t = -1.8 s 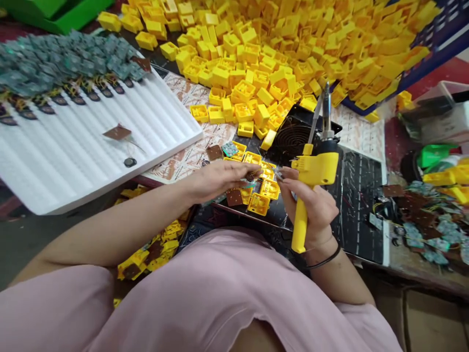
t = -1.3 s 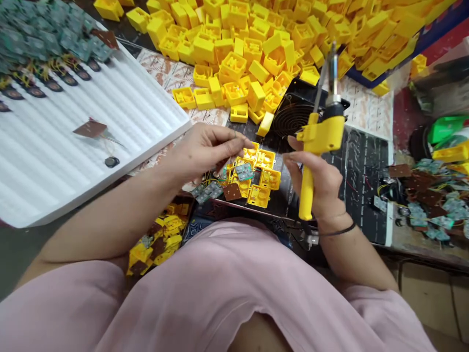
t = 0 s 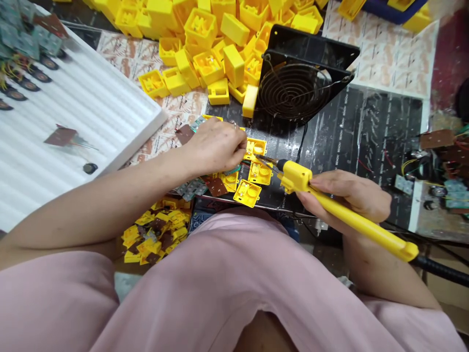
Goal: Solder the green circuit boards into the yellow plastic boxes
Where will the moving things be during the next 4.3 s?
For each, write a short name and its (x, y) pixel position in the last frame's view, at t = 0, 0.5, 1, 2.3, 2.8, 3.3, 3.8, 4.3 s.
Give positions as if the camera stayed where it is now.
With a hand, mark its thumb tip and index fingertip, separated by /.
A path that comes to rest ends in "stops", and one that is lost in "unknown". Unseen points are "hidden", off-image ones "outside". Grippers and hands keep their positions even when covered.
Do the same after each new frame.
yellow soldering gun: (315, 194) (311, 189) hidden (323, 181) (385, 180) (406, 180) (406, 177) (396, 180)
left hand: (240, 148)/(237, 150) (242, 148)/(237, 152) (242, 148)/(238, 152) (243, 140)/(242, 142) (220, 114)/(220, 96) (196, 189)/(191, 127) (206, 166)/(201, 118) (223, 190)/(238, 153)

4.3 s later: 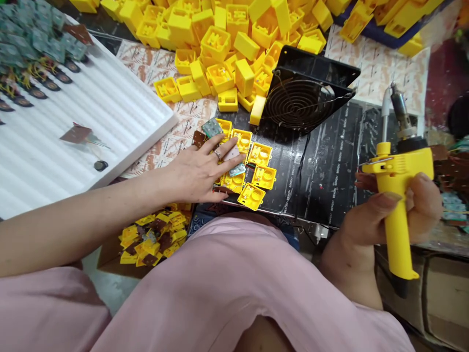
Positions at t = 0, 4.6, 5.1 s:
left hand: (227, 193)/(243, 157) (157, 225)/(156, 206) (168, 269)/(164, 251)

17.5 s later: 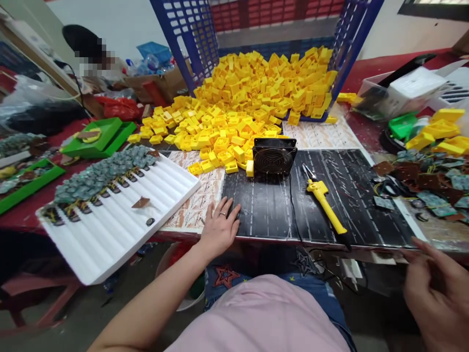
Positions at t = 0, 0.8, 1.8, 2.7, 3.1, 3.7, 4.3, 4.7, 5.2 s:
yellow plastic box: hidden (230, 167) (224, 182) (235, 196) (234, 194) (238, 197) (225, 173) stops
left hand: (235, 219)/(240, 206) (240, 224)/(247, 215) (223, 190)/(219, 174) (238, 205)/(231, 187) (237, 205)/(227, 189) (238, 211)/(231, 191) (231, 168)/(228, 154) (231, 141)/(224, 130) (215, 176)/(226, 174)

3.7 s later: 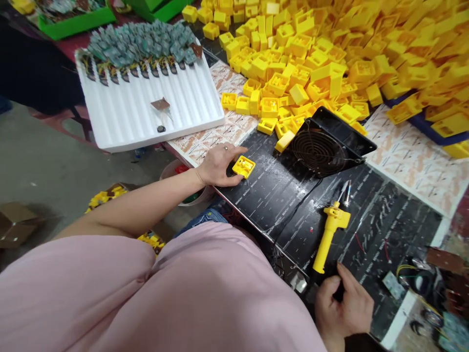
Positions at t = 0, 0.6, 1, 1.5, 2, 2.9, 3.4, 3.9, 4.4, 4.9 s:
yellow plastic box: (244, 167) (245, 132) stops
yellow plastic box: hidden hidden hidden (247, 148) (236, 164) (236, 164) (236, 164) (236, 164) (237, 165) (222, 183)
yellow plastic box: hidden hidden hidden (245, 140) (252, 139) (251, 151) stops
yellow plastic box: hidden hidden hidden hidden (261, 119) (263, 120) (252, 145) (236, 164) stops
left hand: (240, 176)/(247, 152) (263, 128)/(273, 107) (290, 91)/(294, 69) (241, 125)/(254, 131) (241, 127)/(246, 120) (264, 113)/(274, 114) (258, 141)/(261, 145) (241, 149)/(238, 152) (229, 168)/(238, 154) (232, 151)/(240, 150)
right hand: (337, 275)/(339, 264) (344, 280)/(345, 268) (343, 280)/(344, 269) (342, 280)/(343, 269) (347, 286)/(346, 273) (346, 285)/(346, 273) (347, 286)/(346, 274) (345, 284)/(345, 274) (275, 218)/(278, 206) (256, 177)/(264, 165)

